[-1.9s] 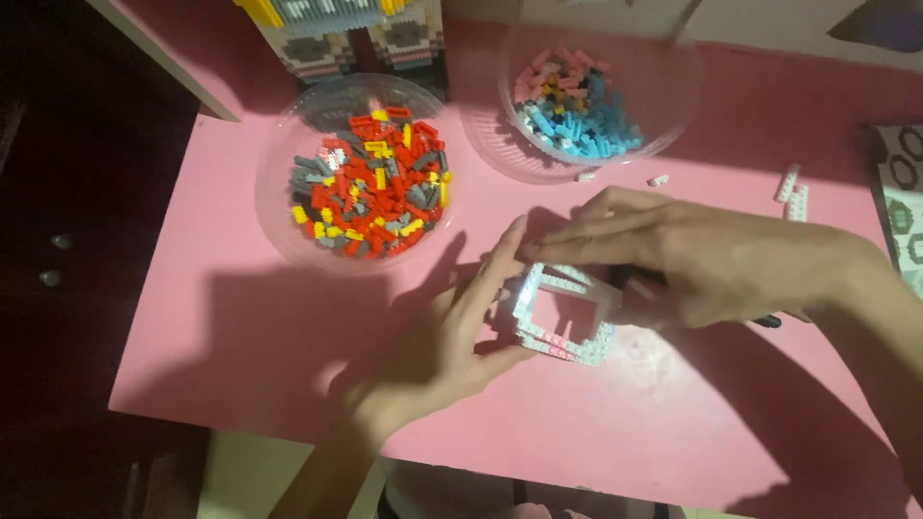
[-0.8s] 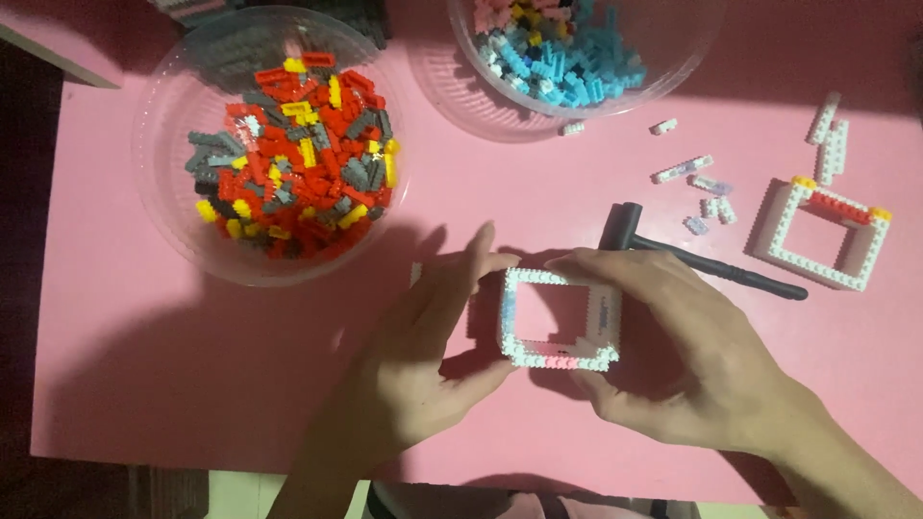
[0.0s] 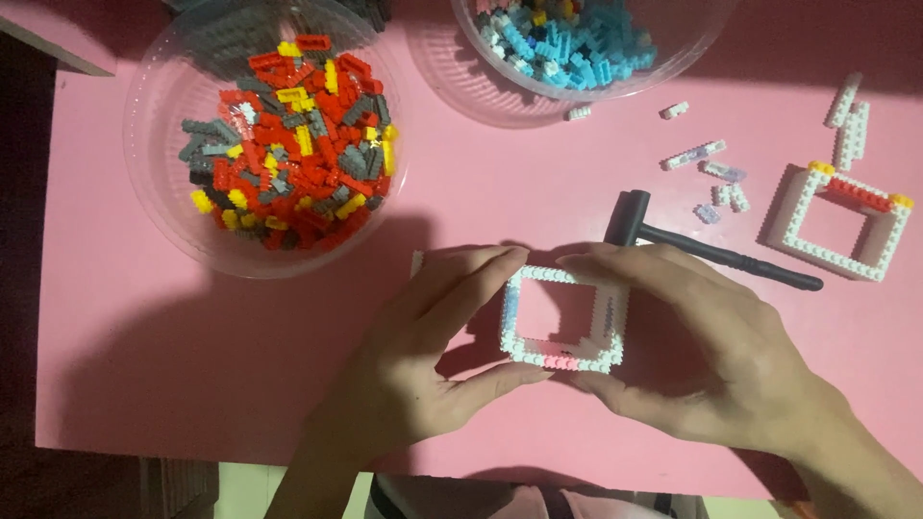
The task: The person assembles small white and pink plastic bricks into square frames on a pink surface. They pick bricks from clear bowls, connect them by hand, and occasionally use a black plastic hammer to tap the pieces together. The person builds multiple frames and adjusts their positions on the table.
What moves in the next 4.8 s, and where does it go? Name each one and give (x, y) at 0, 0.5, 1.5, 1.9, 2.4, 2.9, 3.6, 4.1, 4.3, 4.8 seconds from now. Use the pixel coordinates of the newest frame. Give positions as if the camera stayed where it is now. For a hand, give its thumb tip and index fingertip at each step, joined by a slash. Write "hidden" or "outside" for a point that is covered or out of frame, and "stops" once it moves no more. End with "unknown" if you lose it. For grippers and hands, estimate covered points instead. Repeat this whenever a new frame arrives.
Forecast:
thin white brick frame layer: hidden hidden hidden hidden hidden hidden (572, 341) (683, 442) (692, 475) (727, 468)
left hand: (545, 375)/(526, 254) (546, 374)/(530, 257) (550, 369)/(526, 272) (557, 379)/(526, 267) (546, 387)/(532, 281) (547, 383)/(534, 278) (561, 406)/(523, 288) (657, 478)/(608, 373) (693, 515)/(688, 446) (690, 462)/(692, 431)
right hand: (578, 383)/(597, 254) (576, 388)/(603, 241) (588, 415)/(598, 244) (573, 388)/(562, 261) (787, 304)/(806, 258) (615, 409)/(665, 281) (605, 359)/(636, 266) (750, 456)/(742, 432) (710, 477)/(704, 444) (715, 475)/(718, 444)

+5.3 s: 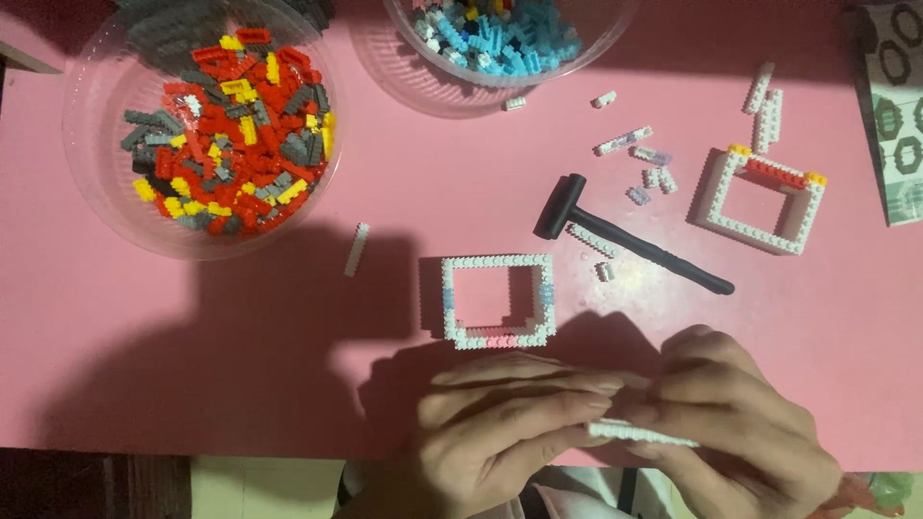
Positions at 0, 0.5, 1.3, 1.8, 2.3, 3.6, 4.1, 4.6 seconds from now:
thin white brick frame layer: (637, 430) (627, 414) (618, 423) (617, 416) (615, 397) (672, 463) (666, 331) (667, 304)
short white brick strip: hidden hidden hidden hidden hidden (613, 449) (516, 261) hidden
left hand: (606, 434)/(600, 393) (610, 432)/(623, 414) (609, 428)/(583, 411) (602, 420)/(574, 420) (577, 417)/(558, 391) (661, 426)/(638, 421) (515, 272)/(511, 265) (542, 145)/(549, 159)
right hand: (632, 442)/(635, 408) (637, 463)/(646, 428) (620, 435)/(607, 408) (617, 420)/(607, 398) (639, 404)/(632, 380) (663, 472)/(668, 445) (712, 319)/(719, 321) (633, 129)/(667, 119)

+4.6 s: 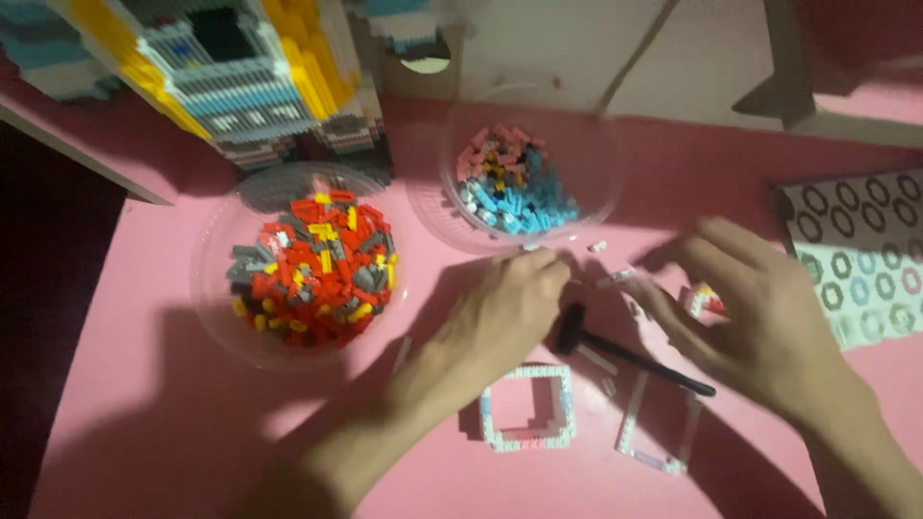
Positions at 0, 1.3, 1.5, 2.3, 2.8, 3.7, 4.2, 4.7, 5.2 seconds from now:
clear bowl of blue and pink bricks: (528, 166) (528, 166) (528, 166) (528, 166) (528, 166) (528, 166) (528, 166) (542, 187) (535, 182)
tiny yellow brick: hidden hidden hidden hidden (557, 182) (546, 151) (504, 239) stops
left hand: (552, 279)/(557, 288) (528, 265)/(529, 232) (530, 264)/(530, 232) (531, 265)/(533, 252) (544, 274)/(534, 267) (543, 270)/(532, 264) (544, 269)/(532, 258) (520, 260)/(529, 259) (526, 265)/(528, 255)
right hand: (626, 284)/(649, 279) (538, 173)/(524, 176) (531, 190)/(520, 186) (546, 171)/(549, 183) (571, 180)/(548, 175) (563, 147)/(542, 165) (575, 153)/(557, 147) (589, 223)/(621, 215) (578, 210)/(625, 166)

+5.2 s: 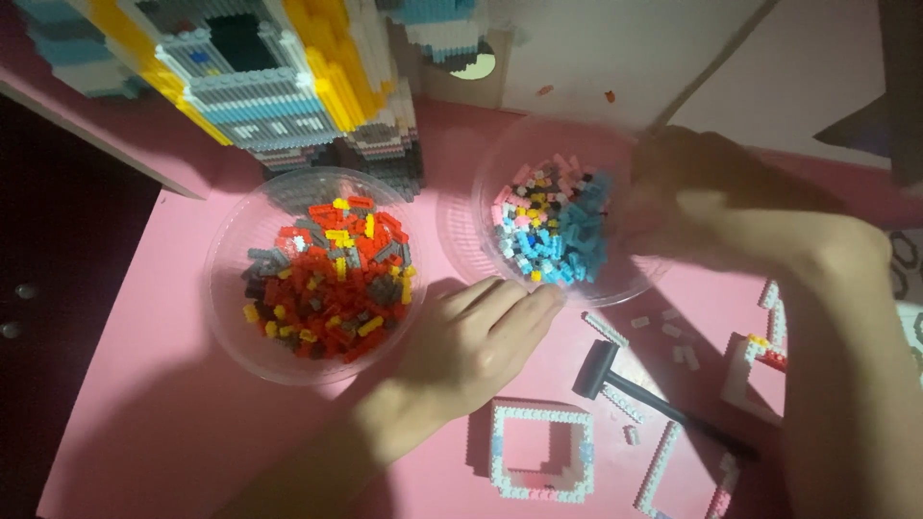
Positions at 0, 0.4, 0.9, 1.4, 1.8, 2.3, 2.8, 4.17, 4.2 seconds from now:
tall white brick box frame: (541, 451) (541, 451) (541, 451) (552, 446) (532, 367) (548, 346) stops
clear bowl of blue and pink bricks: (573, 211) (573, 208) (571, 204) (568, 199) (571, 254) stops
left hand: (554, 299)/(557, 290) (554, 293)/(557, 286) (548, 289)/(550, 279) (622, 494)/(610, 380) (544, 422)/(531, 341) outside/(539, 501) (562, 498)/(545, 509) (533, 477)/(528, 504) (533, 477)/(526, 507)
right hand: (618, 243)/(678, 201) (631, 234)/(664, 232) (598, 230)/(651, 237) (633, 248)/(627, 229) (619, 498)/outside outside/(641, 456) outside (565, 507)/(580, 489) (570, 506)/(578, 486)

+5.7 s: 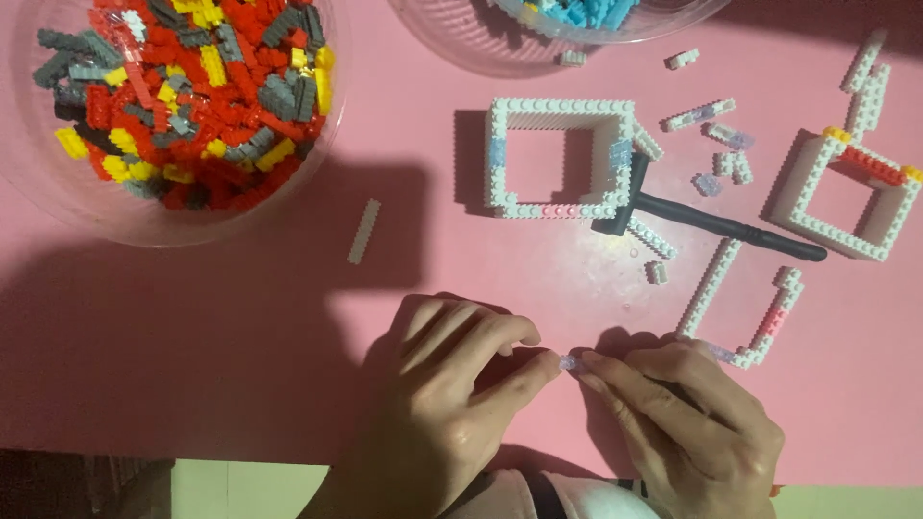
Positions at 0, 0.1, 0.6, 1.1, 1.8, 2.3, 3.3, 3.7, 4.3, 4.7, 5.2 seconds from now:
small lavender brick piece: (568, 362) (570, 363) (570, 365) (635, 366) (717, 367) (676, 362) (561, 347) (541, 337) (550, 340) stops
left hand: (547, 338)/(546, 363) (544, 338)/(547, 361) (539, 335)/(548, 369) (587, 395)/(594, 391) (709, 395)/(711, 327) (746, 376)/(758, 393) (486, 334)/(531, 358) (556, 340)/(537, 309) (532, 309)/(527, 325) (524, 307)/(518, 322) (535, 306)/(518, 321)
right hand: (587, 387)/(586, 358) (586, 387)/(585, 358) (569, 388)/(577, 355) (590, 399)/(603, 375) (726, 379)/(744, 371) (729, 418)/(698, 408) outside (677, 355)/(667, 354) (561, 372)/(565, 366) (557, 367)/(564, 342) (556, 343)/(555, 349)

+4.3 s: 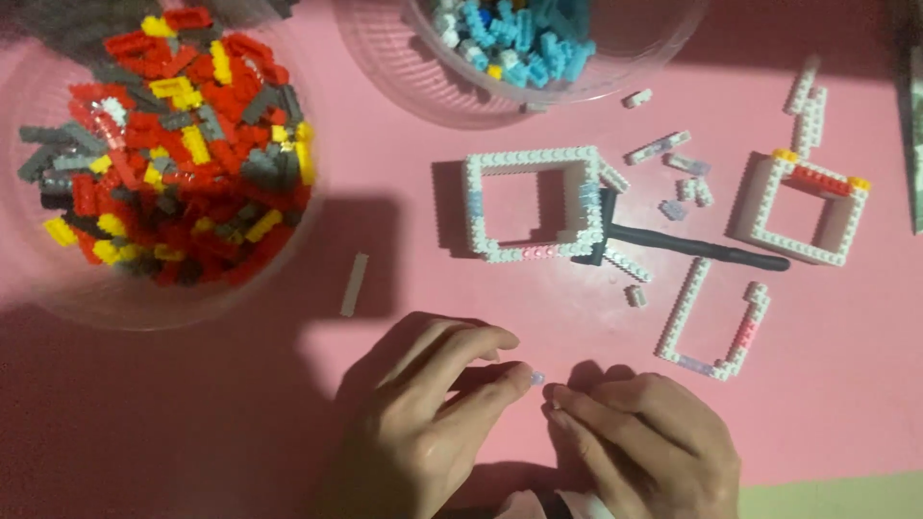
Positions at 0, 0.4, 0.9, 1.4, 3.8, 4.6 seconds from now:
left hand: (517, 351)/(513, 366) (509, 348)/(505, 364) (520, 346)/(505, 363) (527, 360)/(509, 350) (494, 352)/(498, 378) (514, 353)/(512, 362)
right hand: (552, 402)/(555, 397) (547, 398)/(552, 373) (544, 374)/(543, 381) (546, 388)/(556, 380) (675, 413)/(646, 402) (548, 425)/(557, 414)

